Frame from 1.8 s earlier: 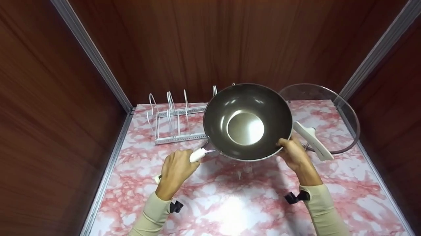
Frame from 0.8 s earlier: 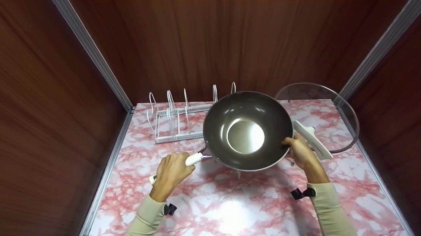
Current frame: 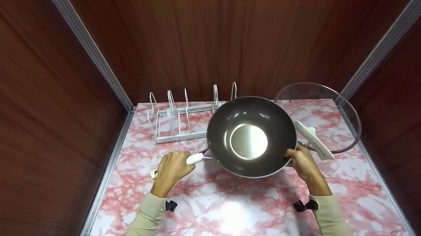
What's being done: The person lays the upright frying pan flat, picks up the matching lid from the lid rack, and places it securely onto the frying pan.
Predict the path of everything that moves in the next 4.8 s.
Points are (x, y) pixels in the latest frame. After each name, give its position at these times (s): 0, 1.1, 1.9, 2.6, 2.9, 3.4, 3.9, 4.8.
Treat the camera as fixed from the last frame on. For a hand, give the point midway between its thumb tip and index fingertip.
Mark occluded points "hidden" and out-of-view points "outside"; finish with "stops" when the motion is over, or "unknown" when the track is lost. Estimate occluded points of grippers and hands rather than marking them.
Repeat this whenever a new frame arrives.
dark frying pan with white handle: (252, 137) (250, 145) (250, 151) (249, 154) stops
right hand: (287, 149) (283, 160) (281, 166) (279, 170) stops

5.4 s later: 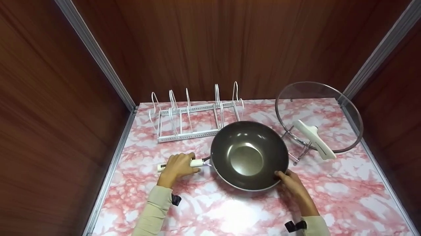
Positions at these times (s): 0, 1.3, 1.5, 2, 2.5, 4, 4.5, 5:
left hand: (200, 163) (215, 147) (221, 145) (234, 140) (248, 135) (277, 129) (286, 131) (290, 132)
right hand: (279, 169) (293, 154) (294, 152) (294, 147) (298, 143) (321, 134) (323, 137) (318, 137)

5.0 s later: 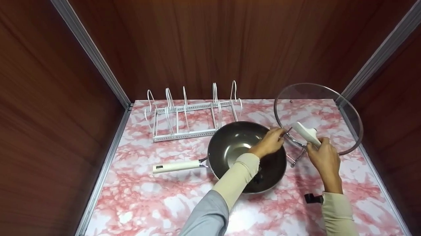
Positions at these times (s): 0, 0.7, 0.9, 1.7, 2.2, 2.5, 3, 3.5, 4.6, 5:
glass lid with white handle: (318, 119) (318, 120) (318, 120) (318, 120) (318, 120) (318, 120) (320, 118) (324, 115) (334, 110) (339, 109)
right hand: (317, 139) (313, 139) (313, 139) (313, 138) (313, 139) (313, 138) (314, 136) (318, 135) (324, 130) (328, 129)

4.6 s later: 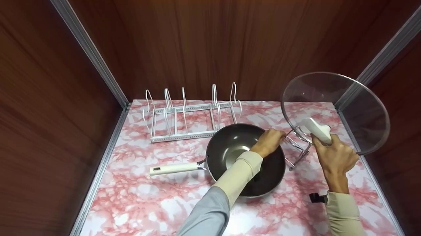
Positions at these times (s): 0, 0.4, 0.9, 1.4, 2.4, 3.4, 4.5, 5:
glass lid with white handle: (335, 114) (340, 113) (343, 109) (346, 107) (344, 108) (333, 113) (315, 119) (308, 122)
left hand: (287, 137) (287, 136) (288, 135) (288, 132) (280, 124) (274, 128) (251, 130) (241, 131)
right hand: (324, 134) (328, 133) (331, 132) (333, 132) (334, 137) (327, 137) (318, 139) (313, 140)

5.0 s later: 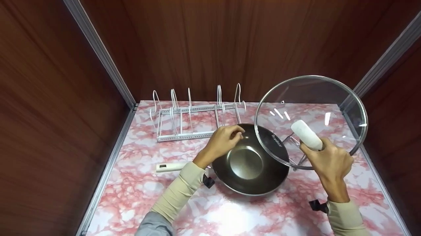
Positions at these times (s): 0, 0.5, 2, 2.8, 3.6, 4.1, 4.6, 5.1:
glass lid with white handle: (311, 123) (301, 128) (281, 136) (272, 141) (263, 144) (260, 147) (256, 149) (253, 151)
left hand: (245, 130) (238, 134) (212, 146) (206, 165) (193, 167) stops
right hand: (316, 140) (309, 141) (291, 148) (282, 147) (274, 148) (271, 148) (268, 152) (265, 154)

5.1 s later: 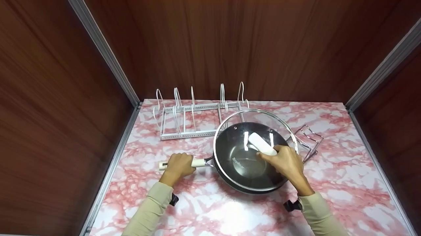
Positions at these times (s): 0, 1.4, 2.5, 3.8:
glass lid with white handle: (256, 150) (253, 156) stops

